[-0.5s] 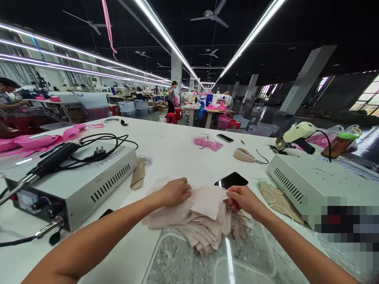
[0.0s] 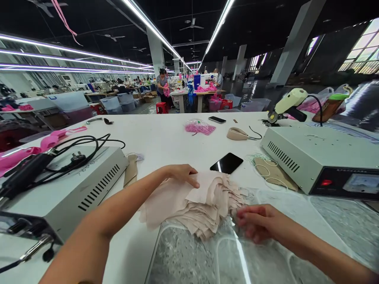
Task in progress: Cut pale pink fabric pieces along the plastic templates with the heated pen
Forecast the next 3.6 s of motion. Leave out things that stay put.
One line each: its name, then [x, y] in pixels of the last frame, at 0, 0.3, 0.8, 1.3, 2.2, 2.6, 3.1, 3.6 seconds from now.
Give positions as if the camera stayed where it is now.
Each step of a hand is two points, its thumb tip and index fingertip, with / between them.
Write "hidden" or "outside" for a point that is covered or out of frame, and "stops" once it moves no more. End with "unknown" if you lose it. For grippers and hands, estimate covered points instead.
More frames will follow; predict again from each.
stack of pale pink fabric pieces: [198, 205] [195, 206] [193, 208] [183, 218] [224, 226] [228, 227] [241, 216] [240, 211]
left hand: [200, 189]/[198, 181] [200, 194]/[201, 181] [200, 202]/[201, 184] [197, 210]/[197, 197] [221, 199]/[225, 189] [235, 213]/[236, 200] [240, 214]/[246, 204] [232, 211]/[234, 194]
right hand: [238, 210]/[237, 212] [221, 220]/[214, 220] [214, 208]/[211, 209] [213, 203]/[210, 211] [269, 266]/[238, 242] [259, 215]/[244, 207] [257, 211]/[241, 201] [272, 173]/[272, 170]

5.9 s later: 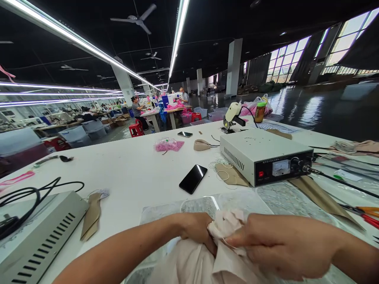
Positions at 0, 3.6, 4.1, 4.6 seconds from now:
stack of pale pink fabric pieces: [213, 254] [214, 257] [207, 258] [200, 258]
left hand: [222, 264]/[220, 250] [217, 250]/[215, 242] [211, 234]/[211, 227] [211, 242]/[213, 229]
right hand: [251, 253]/[241, 271] [225, 213]/[223, 222] unknown

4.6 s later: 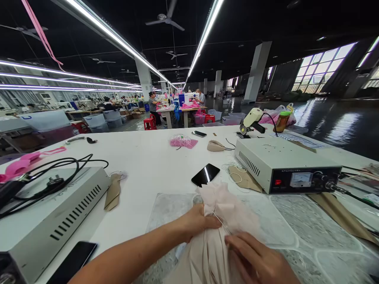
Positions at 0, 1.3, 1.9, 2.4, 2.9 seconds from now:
stack of pale pink fabric pieces: [213, 241] [220, 233] [229, 230] [231, 236] [238, 242]
white tying string: [217, 219] [218, 213] [225, 210] [223, 216] [231, 215]
left hand: [225, 228]/[226, 220] [226, 234]/[225, 216] [228, 236]/[229, 213] [223, 229]/[222, 227] [237, 227]/[227, 203]
right hand: [240, 243]/[230, 239] [247, 230]/[247, 229] [248, 228]/[233, 221] [257, 231]/[245, 230] [266, 235]/[253, 228]

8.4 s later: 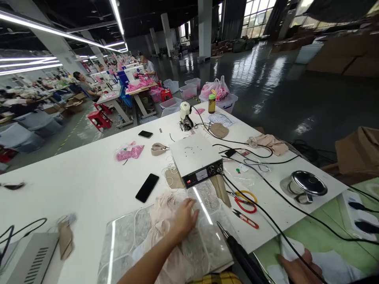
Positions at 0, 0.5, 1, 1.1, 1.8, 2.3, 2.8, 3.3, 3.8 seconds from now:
long piece of tan paper: [221, 189] [222, 193] [200, 234] [199, 233] [205, 229] [206, 209] [206, 211] [203, 220] [203, 220]
thin wooden pencil: hidden hidden hidden hidden hidden [231, 160] [261, 159] [217, 199] [214, 201]
left hand: [197, 210]/[197, 201] [224, 189]/[223, 191] [198, 251]/[194, 245] [198, 250]/[195, 241] [202, 219]/[205, 211] [206, 222]/[207, 210] stops

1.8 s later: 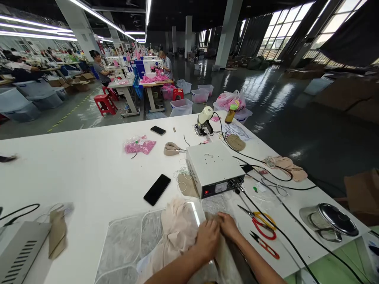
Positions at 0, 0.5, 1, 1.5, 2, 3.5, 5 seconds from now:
long piece of tan paper: [223, 246] [221, 223] [224, 226] [221, 236] stops
thin wooden pencil: hidden [249, 174] [286, 181] [234, 215] [228, 215] stops
left hand: [216, 233]/[220, 225] [218, 236]/[221, 224] [221, 240]/[220, 222] stops
right hand: [211, 216]/[213, 217] [246, 174]/[248, 172] [281, 171]/[280, 176] [216, 207]/[215, 209] [213, 211]/[214, 212] [214, 212]/[215, 213] [214, 213]/[216, 215]

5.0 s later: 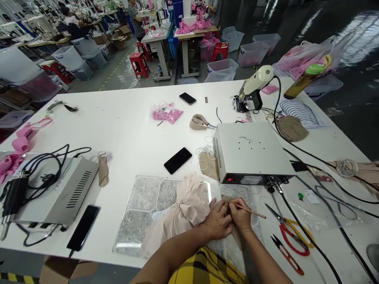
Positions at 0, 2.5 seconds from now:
left hand: [233, 226]/[232, 216] [185, 208]/[186, 201]
right hand: [230, 200]/[231, 201] [183, 221]/[186, 220]

